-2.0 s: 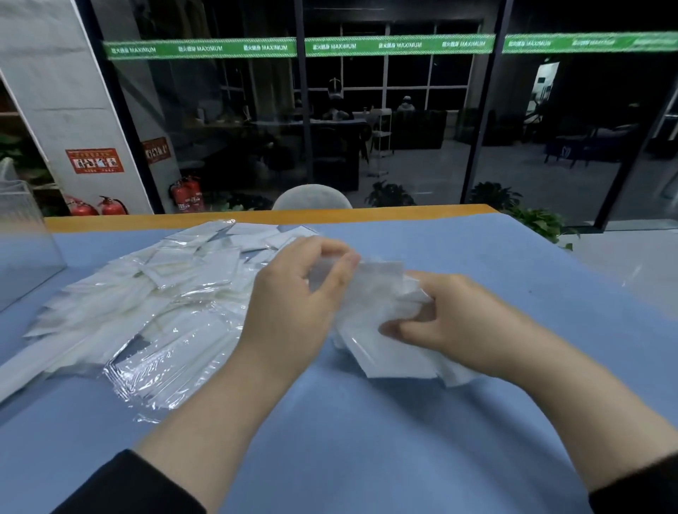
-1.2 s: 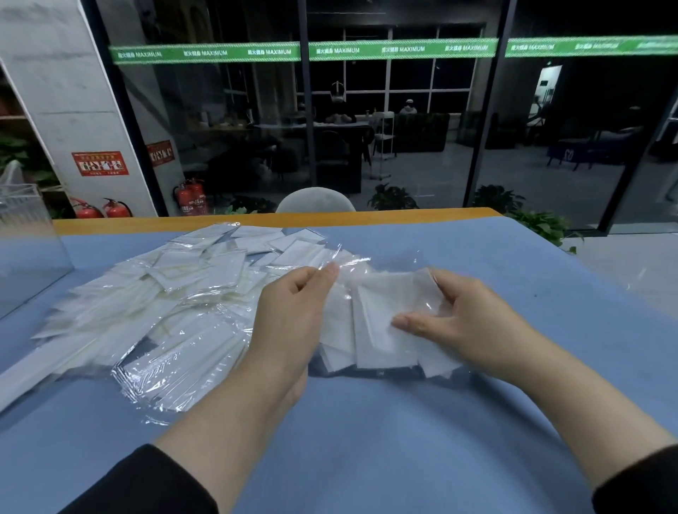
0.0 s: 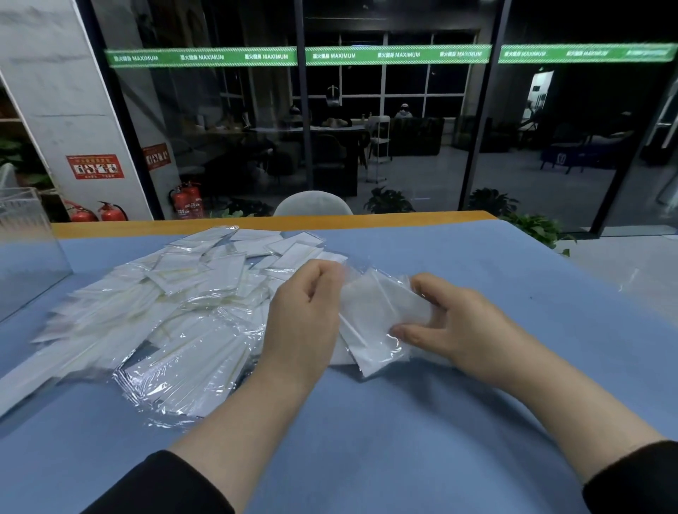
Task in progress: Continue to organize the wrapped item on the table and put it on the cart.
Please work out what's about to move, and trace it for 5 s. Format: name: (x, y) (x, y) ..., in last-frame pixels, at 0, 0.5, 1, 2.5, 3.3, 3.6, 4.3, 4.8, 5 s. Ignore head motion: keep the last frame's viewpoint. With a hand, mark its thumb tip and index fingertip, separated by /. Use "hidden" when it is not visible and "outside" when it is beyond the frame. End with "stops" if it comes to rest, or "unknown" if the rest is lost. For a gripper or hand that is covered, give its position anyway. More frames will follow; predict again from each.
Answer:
stack of white plastic-wrapped packets: (378, 320) (373, 319) (365, 323) (372, 321) (377, 330) (381, 334) (387, 331) stops
left hand: (336, 261)/(348, 291) (330, 264)/(340, 279) (325, 276)/(336, 286) (332, 263)/(340, 286) (354, 288)/(354, 299) (347, 286)/(355, 297) (362, 278)/(369, 290) (364, 341)/(371, 289) (361, 338)/(361, 279)
right hand: (393, 329)/(405, 308) (371, 330)/(379, 264) (370, 321)/(397, 279) (373, 333)/(373, 283) (375, 340)/(382, 276) (407, 342)/(405, 285) (388, 348)/(389, 283) (404, 338)/(399, 305) (400, 336)/(405, 313)

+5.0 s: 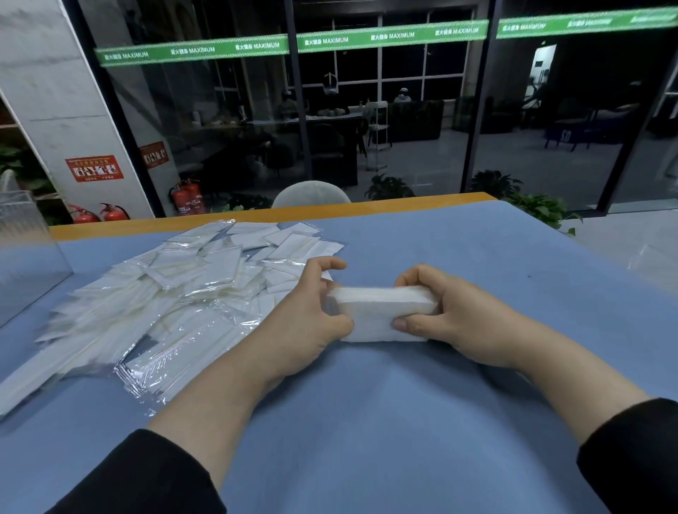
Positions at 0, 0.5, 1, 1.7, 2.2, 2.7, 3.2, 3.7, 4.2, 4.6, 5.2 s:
stack of white plastic-wrapped packets: (380, 313) (382, 311) (593, 371) hidden hidden hidden outside outside outside outside hidden
left hand: (355, 322)/(352, 264) (356, 320)/(365, 281) (500, 346)/(500, 313) unknown
right hand: (394, 319)/(398, 297) (404, 311)/(399, 296) (591, 383)/(595, 343) unknown

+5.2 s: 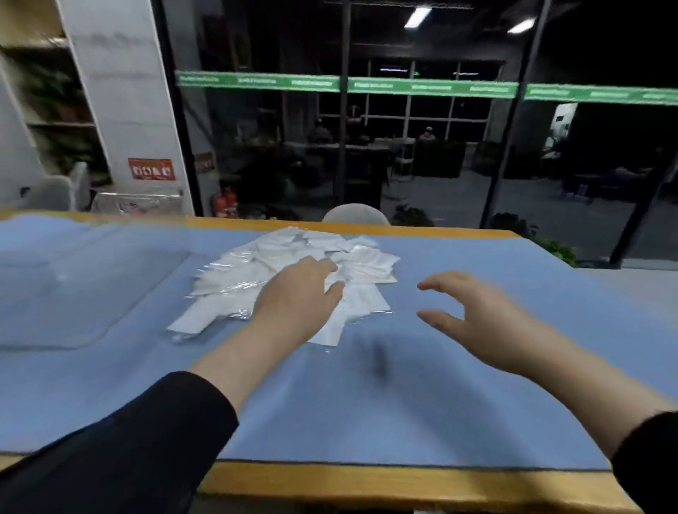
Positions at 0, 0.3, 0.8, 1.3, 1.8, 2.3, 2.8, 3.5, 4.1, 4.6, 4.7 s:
stack of white plastic-wrapped packets: hidden (254, 284) (234, 300) (243, 286) (318, 318) (327, 316) (330, 294) (330, 293) (329, 298) (343, 291) (342, 287)
left hand: (338, 279)/(333, 266) (267, 274)/(243, 258) (223, 317)/(206, 311) (243, 302)/(240, 259) (318, 312)/(294, 284) (333, 324)/(326, 275) (323, 265)/(321, 253) (317, 268)/(321, 280) (321, 263)/(317, 289) (333, 272)/(333, 271) (332, 290)/(335, 277)
right hand: (419, 310)/(415, 285) (332, 338)/(340, 278) (315, 324)/(317, 285) (320, 306)/(322, 275) (335, 306)/(339, 286) (334, 323)/(334, 273) (342, 294)/(350, 279) (342, 293)/(341, 258) (338, 298)/(331, 273) (354, 292)/(348, 285) (356, 286)/(348, 280)

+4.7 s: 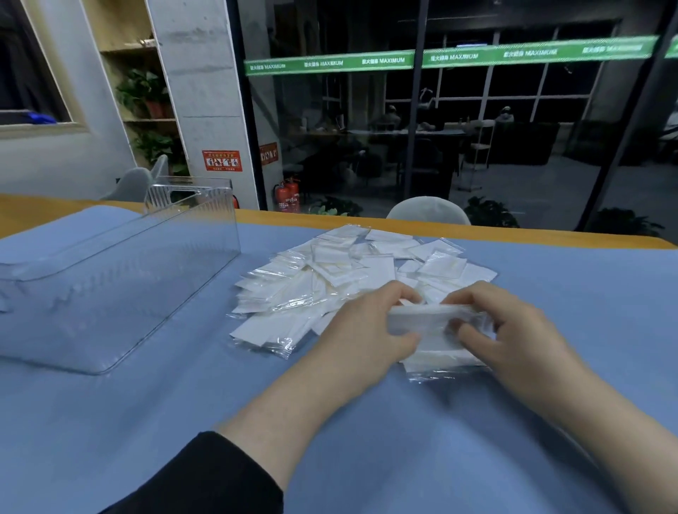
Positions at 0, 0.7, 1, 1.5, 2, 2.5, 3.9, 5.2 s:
stack of white plastic-wrapped packets: (432, 326) (226, 228) (223, 225) (223, 223) (299, 240) (444, 316) (483, 363) (403, 319)
small bunch of white plastic-wrapped packets: (284, 297) (255, 284) (252, 298) (260, 304) (417, 280) (511, 330) hidden hidden
left hand: (418, 330)/(423, 312) (201, 249)/(209, 226) (194, 246)/(202, 224) (198, 245)/(202, 222) (282, 260)/(282, 236) (416, 302)/(435, 304) (440, 299)/(448, 319) (295, 329)/(271, 306)
right hand: (453, 325)/(443, 319) (270, 306)/(269, 249) (230, 322)/(253, 257) (281, 276)/(279, 284) (458, 283)/(439, 266) (518, 338)/(503, 330) (498, 367)/(500, 330) (424, 335)/(416, 314)

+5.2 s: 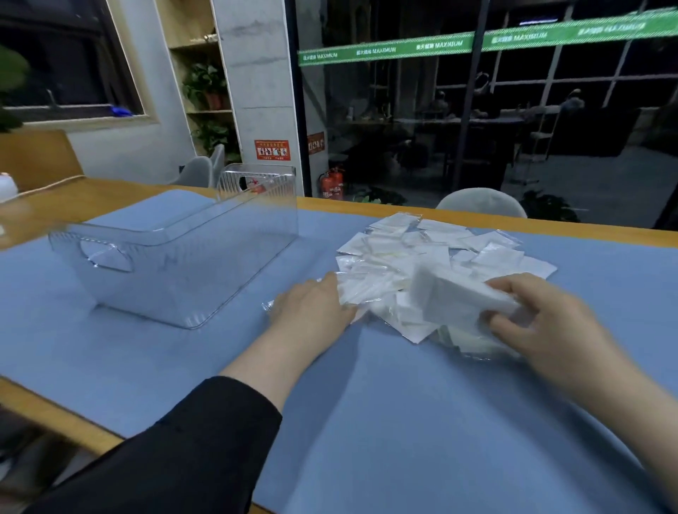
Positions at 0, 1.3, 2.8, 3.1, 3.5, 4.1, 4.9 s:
stack of white plastic-wrapped packets: (464, 300) (624, 357) (618, 367) (619, 365) (633, 361) (651, 358) (673, 380)
left hand: (356, 305)/(332, 284) (638, 312)/(585, 339) (598, 287)/(617, 330) (593, 263)/(609, 305) (599, 274)/(600, 281) (661, 359)/(623, 283) (633, 391)/(641, 297)
right hand: (483, 317)/(478, 295) (633, 374)/outside (607, 395)/(613, 316) (631, 386)/(609, 328) (624, 387)/(630, 322) (677, 380)/(670, 342) outside

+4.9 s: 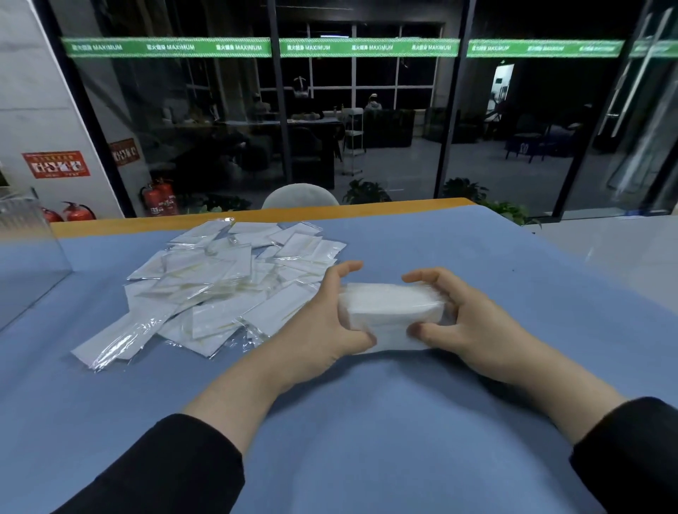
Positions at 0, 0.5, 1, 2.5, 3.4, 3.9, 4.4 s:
stack of white plastic-wrapped packets: (393, 315) (437, 313) outside outside outside outside outside
left hand: (374, 333)/(366, 258) (410, 338)/(408, 268) outside outside outside outside outside
right hand: (413, 326)/(405, 280) (460, 338)/(473, 266) outside outside outside outside outside

